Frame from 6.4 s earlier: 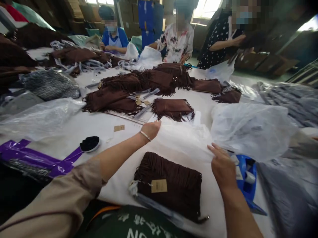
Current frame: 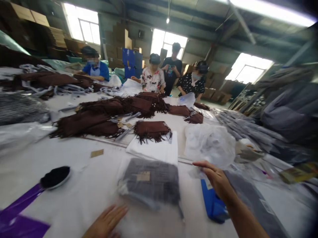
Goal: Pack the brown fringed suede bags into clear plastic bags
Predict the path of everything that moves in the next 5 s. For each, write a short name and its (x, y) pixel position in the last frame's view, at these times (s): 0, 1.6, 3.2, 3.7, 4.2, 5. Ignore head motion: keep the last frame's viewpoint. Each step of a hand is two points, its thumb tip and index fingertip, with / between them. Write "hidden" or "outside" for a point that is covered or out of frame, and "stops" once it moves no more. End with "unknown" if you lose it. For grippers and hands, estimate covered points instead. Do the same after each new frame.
brown fringed suede bag: (152, 182) hidden hidden hidden (146, 190) (146, 190)
clear plastic bag: (151, 188) hidden (157, 195) (154, 198) (150, 200) (149, 205)

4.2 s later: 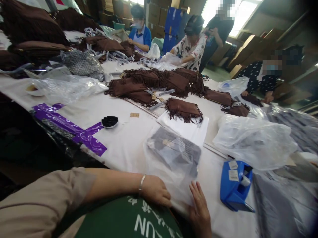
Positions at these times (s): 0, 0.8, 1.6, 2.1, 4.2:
brown fringed suede bag: (175, 149) (175, 149) (174, 161) (181, 161) (167, 162)
clear plastic bag: (174, 160) (173, 163) (168, 164) (173, 162) (169, 165)
left hand: (168, 202)/(173, 199) (127, 166)/(149, 165) (138, 146)/(136, 146) (167, 159)/(163, 158) (160, 162)/(157, 157)
right hand: (196, 204)/(192, 189) (202, 212)/(188, 190) (194, 181)/(191, 185) (228, 198)/(223, 199) (185, 161)/(186, 153)

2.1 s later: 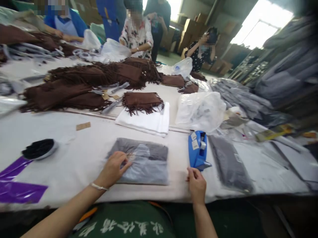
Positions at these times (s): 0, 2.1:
brown fringed suede bag: (141, 161) (130, 166)
left hand: (133, 162)/(129, 164) (127, 168)/(123, 164)
right hand: (193, 170)/(192, 171) (154, 155)/(154, 146)

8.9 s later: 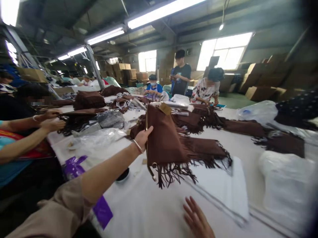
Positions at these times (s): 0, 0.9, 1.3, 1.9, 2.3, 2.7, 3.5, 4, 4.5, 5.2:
brown fringed suede bag: (166, 142) outside outside outside outside outside outside outside outside outside
left hand: (154, 129)/(158, 132) (155, 210)/(158, 203) (140, 199)/(146, 193) (132, 234)/(134, 224) (132, 228)/(134, 224) (138, 215)/(140, 212) outside (142, 221)/(139, 222) (169, 233)/(170, 229) (155, 218)/(163, 227)
right hand: (192, 217)/(188, 204) outside outside/(169, 235) outside (144, 234)/(141, 214) outside/(133, 234) outside/(152, 233) outside/(162, 233) outside/(191, 232) outside/(173, 221)

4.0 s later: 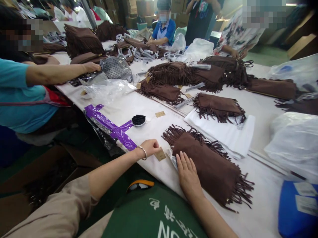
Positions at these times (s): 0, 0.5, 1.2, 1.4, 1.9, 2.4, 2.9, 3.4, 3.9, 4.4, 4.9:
brown fringed suede bag: (206, 165) (207, 164) (210, 164) (204, 173) (204, 172) (207, 176) (203, 170) (203, 171) (201, 170) (203, 177) (203, 171)
left hand: (161, 150)/(158, 150) (184, 156)/(184, 154) (173, 148)/(178, 153) (181, 151)/(187, 156) (173, 141)/(181, 143) (183, 155)/(185, 143) (214, 202)/(231, 189) (222, 206)/(244, 206) (235, 223)/(239, 227) (177, 136)/(175, 142) (201, 133)/(200, 147)
right hand: (185, 170)/(178, 156) (194, 169)/(203, 156) (193, 165)/(186, 151) (192, 178)/(182, 160) (189, 183)/(178, 166) (180, 189)/(177, 170) outside/(240, 227) (278, 218)/(235, 185) (236, 191)/(233, 174) (275, 204)/(255, 191) (223, 147)/(212, 150)

